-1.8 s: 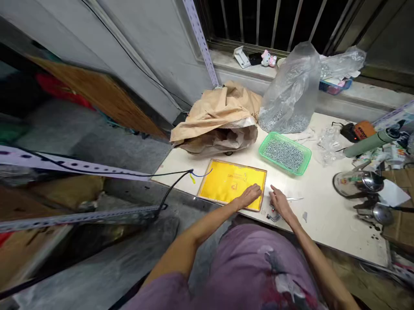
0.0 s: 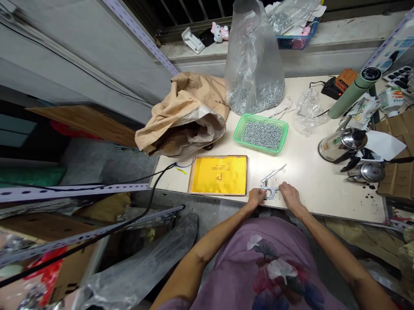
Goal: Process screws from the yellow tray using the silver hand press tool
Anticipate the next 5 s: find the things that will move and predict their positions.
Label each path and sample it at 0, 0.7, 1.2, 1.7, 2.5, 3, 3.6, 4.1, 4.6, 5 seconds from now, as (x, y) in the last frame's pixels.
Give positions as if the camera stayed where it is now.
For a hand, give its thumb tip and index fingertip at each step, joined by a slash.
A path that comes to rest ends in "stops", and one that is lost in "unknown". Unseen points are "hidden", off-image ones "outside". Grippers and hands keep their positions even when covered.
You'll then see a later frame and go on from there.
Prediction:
silver hand press tool: (269, 185) (269, 186) (268, 187) (279, 186) (275, 184) (270, 186) stops
left hand: (265, 193)/(266, 195) (266, 195)/(266, 195) (266, 193)/(266, 195) (279, 190)/(281, 178) (274, 191)/(273, 186) (264, 191)/(261, 189) (250, 148)/(249, 144) (228, 161)/(227, 162) (247, 175)/(248, 174) (265, 191)/(263, 193)
right hand: (284, 190)/(280, 191) (280, 191)/(276, 177) (282, 188)/(276, 172) (283, 191)/(280, 178) (283, 188)/(282, 177) (286, 192)/(283, 192) stops

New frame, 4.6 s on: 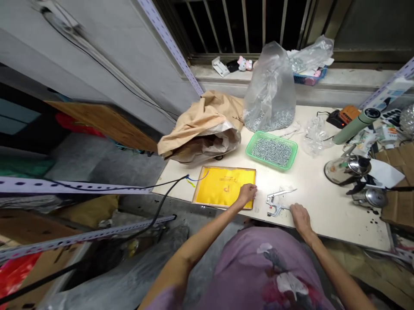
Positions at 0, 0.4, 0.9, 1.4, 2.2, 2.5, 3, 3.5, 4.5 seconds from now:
silver hand press tool: (275, 203) (276, 203) (276, 203) (276, 204) (276, 203) (277, 203) (276, 205) (276, 207) (286, 206)
left hand: (255, 190)/(256, 189) (271, 208)/(270, 210) (271, 208)/(270, 212) (270, 209)/(270, 212) (269, 208)/(269, 211) (269, 210)/(268, 213) (271, 216)/(269, 217) (271, 218)/(269, 218) (284, 211)/(286, 198)
right hand: (295, 211)/(291, 212) (295, 211)/(291, 211) (294, 211)/(290, 211) (294, 211)/(290, 211) (294, 211)/(290, 212) (294, 211)/(290, 211) (294, 212)/(289, 211) (289, 212)/(285, 199) (289, 209)/(286, 200)

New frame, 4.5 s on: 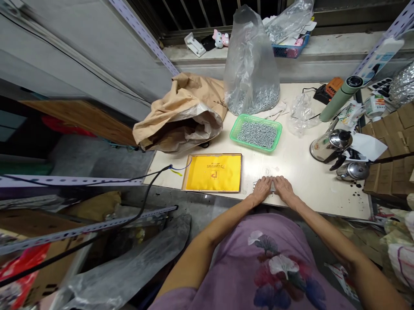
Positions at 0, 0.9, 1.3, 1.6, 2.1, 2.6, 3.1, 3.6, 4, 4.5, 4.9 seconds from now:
silver hand press tool: (272, 186) (262, 181) (258, 183) (261, 181) (257, 186) (257, 186) (257, 186) (257, 186) (257, 186) (260, 184) (261, 184)
left hand: (271, 191)/(273, 179) (270, 195)/(275, 191) (273, 206)/(277, 197) (264, 208)/(267, 205) (230, 161)/(232, 158) (226, 164)/(228, 160) (218, 168)/(218, 164) (226, 163)/(227, 158) (234, 160)/(237, 158) (251, 184)/(252, 185) (255, 189)/(255, 192)
right hand: (275, 189)/(272, 180) (276, 183)/(274, 178) (270, 176)/(268, 177) (252, 190)/(252, 192) (249, 159)/(248, 154) (248, 168)/(249, 162) (242, 168)/(241, 158) (246, 165)/(246, 156) (246, 167)/(247, 157) (268, 185)/(267, 178) (274, 191)/(272, 193)

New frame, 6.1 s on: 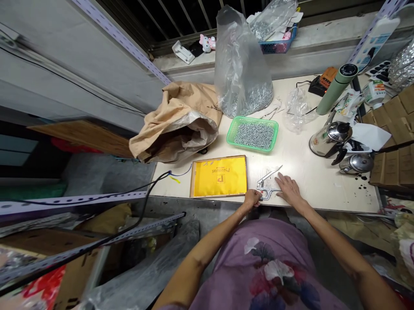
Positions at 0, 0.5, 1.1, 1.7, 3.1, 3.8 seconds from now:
silver hand press tool: (267, 186) (266, 187) (276, 183) (276, 185) (259, 188) (261, 185)
left hand: (261, 194)/(262, 197) (262, 194)/(262, 198) (275, 189)/(276, 176) (275, 186)/(276, 187) (241, 190)/(242, 193) (241, 190)/(241, 191)
right hand: (278, 191)/(275, 180) (277, 189)/(272, 173) (280, 187)/(276, 176) (283, 184)/(280, 186) (251, 182)/(253, 185) (272, 171)/(273, 167)

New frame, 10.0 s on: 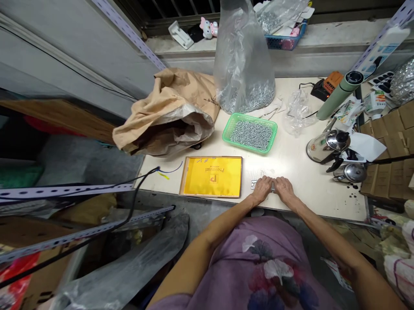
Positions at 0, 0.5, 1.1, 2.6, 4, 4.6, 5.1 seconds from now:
silver hand press tool: (270, 185) (270, 185) (258, 182) (253, 186) (258, 185) stops
left hand: (270, 187)/(271, 182) (269, 185)/(271, 185) (271, 206)/(274, 193) (203, 160)/(206, 161) (253, 193)/(253, 196) (252, 196)/(253, 197) (253, 196)/(253, 198)
right hand: (274, 187)/(272, 183) (276, 185)/(273, 184) (272, 171)/(271, 172) (260, 157)/(260, 155) (273, 191)/(272, 195) (271, 191)/(269, 181) (268, 191)/(265, 173)

